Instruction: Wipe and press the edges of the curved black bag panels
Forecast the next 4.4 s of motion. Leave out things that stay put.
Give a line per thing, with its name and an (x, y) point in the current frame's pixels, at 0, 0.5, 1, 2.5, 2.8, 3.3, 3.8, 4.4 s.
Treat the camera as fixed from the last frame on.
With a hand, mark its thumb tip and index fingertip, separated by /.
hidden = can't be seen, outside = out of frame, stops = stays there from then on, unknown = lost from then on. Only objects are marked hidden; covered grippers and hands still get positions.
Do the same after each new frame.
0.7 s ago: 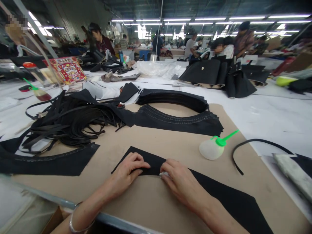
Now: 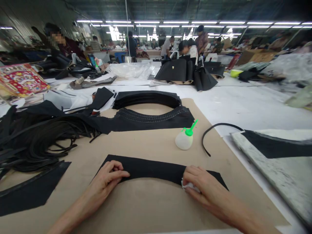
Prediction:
curved black bag panel: (158, 171) (157, 170) (153, 169) (154, 169) (151, 167) (153, 167) (160, 169) (153, 168)
small white wiping cloth: (189, 186) (183, 183) (190, 186) (219, 210) (192, 180) (186, 174) (177, 170) (140, 173)
left hand: (119, 175)/(128, 176) (163, 181)/(170, 183) (159, 186)/(171, 181) (158, 188)/(172, 180) (158, 190)/(170, 184) (155, 193)/(169, 183) (130, 178)/(141, 172) (110, 178)/(116, 181)
right hand: (186, 183)/(184, 189) (186, 185)/(184, 189) (194, 190)/(193, 193) (220, 210)/(221, 216) (192, 181)/(192, 185) (186, 176)/(184, 181) (169, 173)/(168, 171) (139, 173)/(136, 180)

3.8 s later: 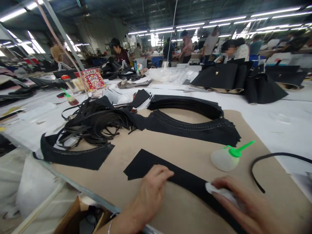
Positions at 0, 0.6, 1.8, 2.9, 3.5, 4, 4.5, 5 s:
curved black bag panel: (188, 181) (176, 175) (186, 180) (195, 189) (196, 218) (190, 224) (188, 223) (192, 223)
small white wiping cloth: (218, 192) (174, 179) hidden (202, 157) stops
left hand: (164, 178)/(175, 177) (145, 171)/(150, 175) (139, 171)/(149, 168) (170, 181)/(176, 184) (152, 188)/(159, 192) (153, 191)/(162, 184) (170, 216)/(185, 209) (173, 217)/(186, 208)
right hand: (207, 190)/(205, 188) (170, 176)/(167, 182) unknown

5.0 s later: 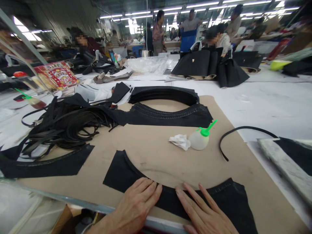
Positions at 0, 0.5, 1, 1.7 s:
left hand: (153, 199)/(164, 189) (158, 200)/(169, 191) (190, 205)/(199, 195) (207, 209)/(206, 197)
right hand: (188, 216)/(176, 194) (196, 227)/(186, 195) (218, 219)/(206, 191) (236, 215)/(226, 187)

